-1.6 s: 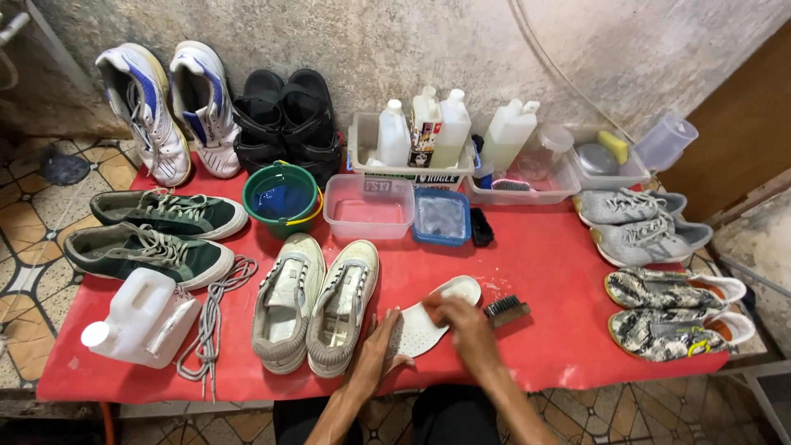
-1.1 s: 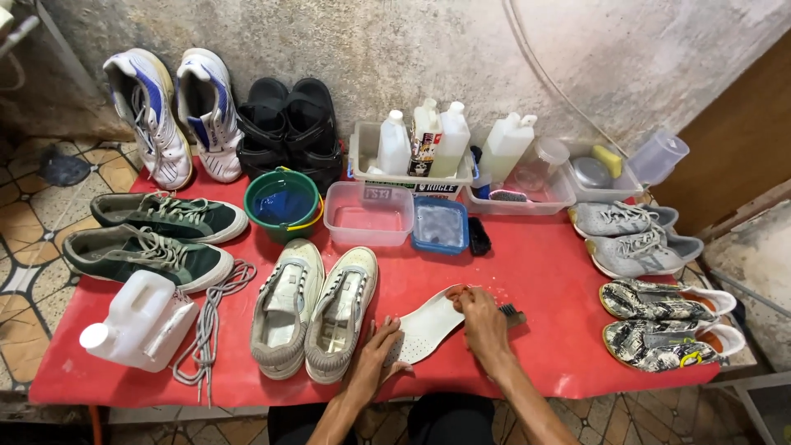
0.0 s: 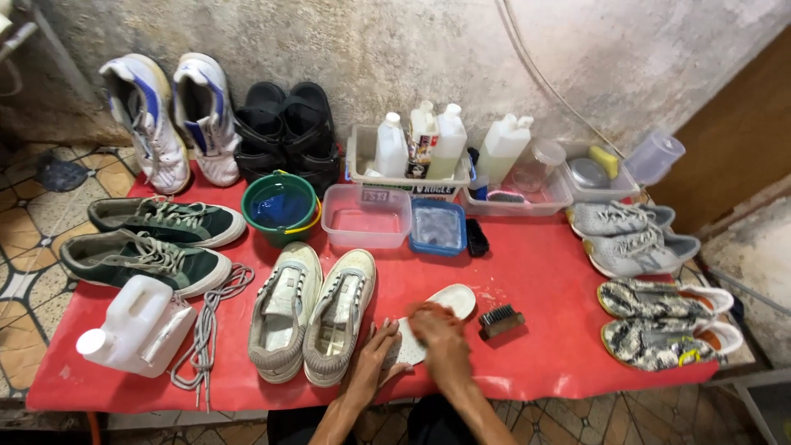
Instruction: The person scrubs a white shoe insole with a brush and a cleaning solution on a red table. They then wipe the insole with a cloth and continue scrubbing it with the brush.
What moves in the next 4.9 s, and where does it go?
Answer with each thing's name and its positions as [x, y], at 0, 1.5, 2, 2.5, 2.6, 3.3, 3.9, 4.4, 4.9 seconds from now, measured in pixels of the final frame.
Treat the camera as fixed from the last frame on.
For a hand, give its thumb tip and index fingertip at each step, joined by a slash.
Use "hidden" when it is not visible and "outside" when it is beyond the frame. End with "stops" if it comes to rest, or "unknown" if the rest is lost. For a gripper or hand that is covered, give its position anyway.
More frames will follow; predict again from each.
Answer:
white shoe insole: [423, 324] [422, 325] [425, 324] [429, 325] [429, 326] [476, 297] [430, 330] [425, 335] [423, 321]
orange cloth: [433, 313] [446, 302] [470, 335] [578, 323] stops
wooden scrub brush: [501, 323] [501, 323] [501, 323] [501, 323] [501, 323] [501, 323] [501, 323] [496, 319] [475, 239]
left hand: [413, 367]/[401, 327] [413, 367]/[397, 322] [412, 367]/[400, 327] [411, 365]/[401, 337] [413, 366]/[402, 339] [395, 352]/[388, 316] [417, 371]/[397, 326] [406, 366]/[404, 341] [406, 352]/[402, 327]
right hand: [427, 339]/[411, 319] [449, 313]/[443, 299] [504, 334]/[497, 319] [544, 329]/[549, 306] [494, 330]/[492, 334] [490, 310]/[493, 322] [440, 358]/[441, 348] [495, 322]/[518, 312] [474, 250]/[478, 227]

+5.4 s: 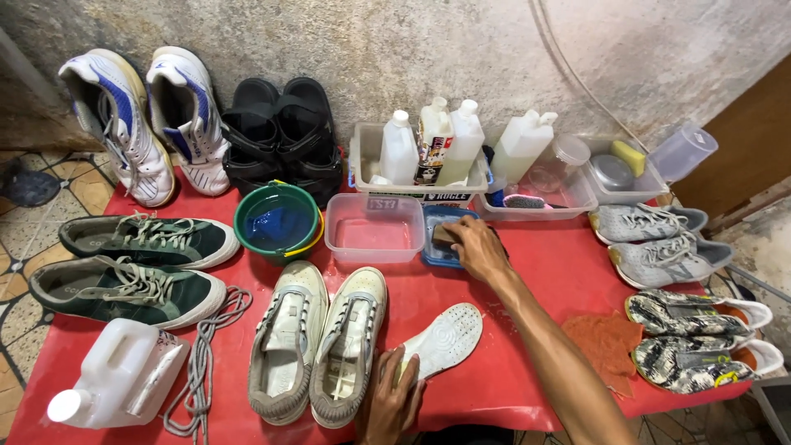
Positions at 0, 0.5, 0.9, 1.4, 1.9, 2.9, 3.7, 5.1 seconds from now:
wooden scrub brush: [447, 235] [465, 227] [488, 243] [485, 252] [462, 343] [464, 349] [475, 335] [446, 329]
right hand: [456, 245]/[446, 221] [463, 236]/[474, 206] [483, 253]/[504, 231] [480, 268]/[488, 244] [454, 358]/[452, 333] [444, 362]/[451, 336] [452, 345]/[458, 315] [436, 337]/[439, 314]

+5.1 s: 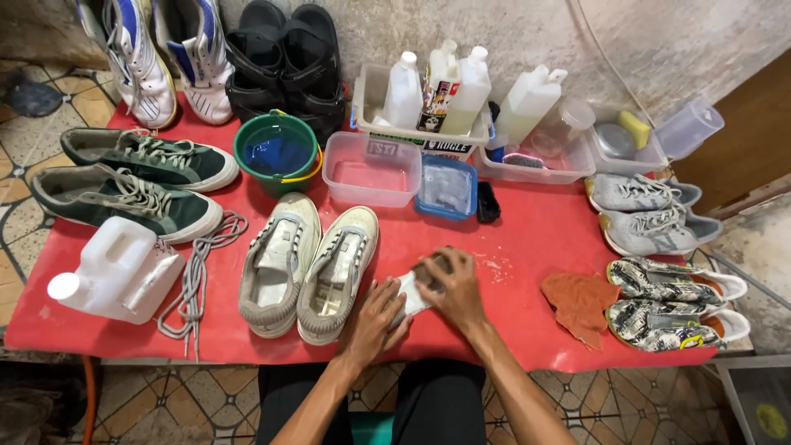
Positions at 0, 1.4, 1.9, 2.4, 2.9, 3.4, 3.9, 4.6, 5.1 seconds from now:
wooden scrub brush: [434, 272] [467, 271] [467, 279] [466, 287] [458, 289] [455, 291] [447, 283] [435, 278] [430, 277]
right hand: [423, 278]/[428, 257] [449, 281]/[457, 270] [446, 297]/[449, 279] [446, 304]/[451, 285] [438, 303]/[441, 286] [437, 305]/[439, 284] [430, 292]/[434, 272] [428, 279]/[428, 263] [423, 277]/[424, 261]

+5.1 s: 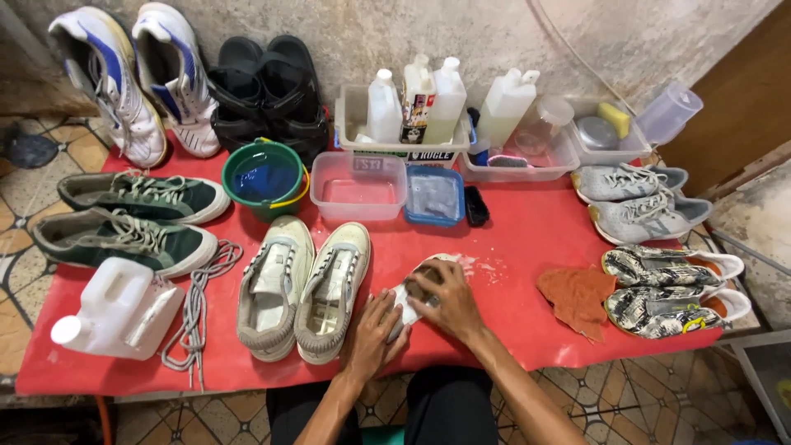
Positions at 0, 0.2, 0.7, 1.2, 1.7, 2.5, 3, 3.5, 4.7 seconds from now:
wooden scrub brush: [424, 286] [436, 278] [440, 278] [446, 289] [451, 293] [468, 293] [455, 279] [449, 278] [438, 265]
right hand: [418, 286]/[417, 271] [419, 283]/[424, 265] [422, 288]/[427, 270] [428, 299]/[435, 280] [431, 309]/[438, 286] [448, 307]/[455, 284] [435, 294]/[439, 274] [432, 289]/[433, 271] [425, 269]/[430, 253]

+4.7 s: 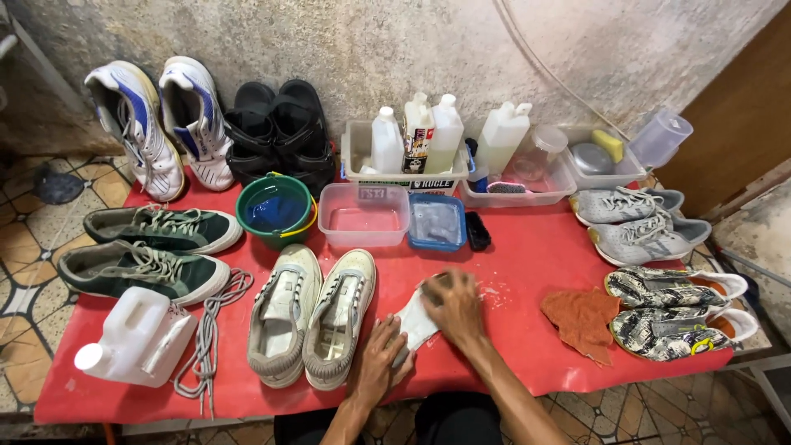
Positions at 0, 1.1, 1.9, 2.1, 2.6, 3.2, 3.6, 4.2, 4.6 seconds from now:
wooden scrub brush: [440, 289] [425, 310] [443, 323] [463, 306] [460, 316] [471, 311] [448, 330] [461, 320] [450, 323]
right hand: [427, 293]/[432, 277] [417, 320]/[413, 307] [431, 334]/[428, 317] [444, 327]/[442, 309] [443, 338]/[440, 319] [449, 326]/[449, 308] [438, 343]/[439, 326] [444, 329]/[444, 315] [437, 328]/[437, 312]

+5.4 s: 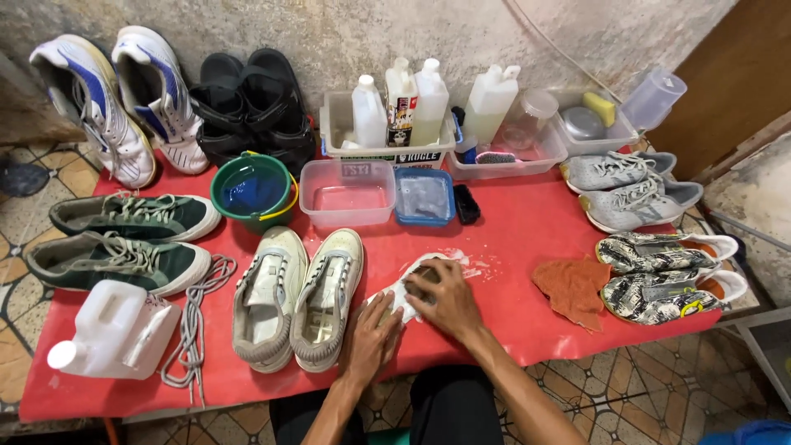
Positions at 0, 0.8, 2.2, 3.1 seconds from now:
wooden scrub brush: [424, 283] [435, 266] [447, 282] [509, 309]
left hand: [401, 322]/[405, 308] [402, 322]/[405, 307] [400, 322]/[403, 308] [401, 325]/[388, 299]
right hand: [415, 288]/[414, 273] [413, 276]/[415, 262] [429, 297]/[428, 284] [492, 315]/[516, 284]

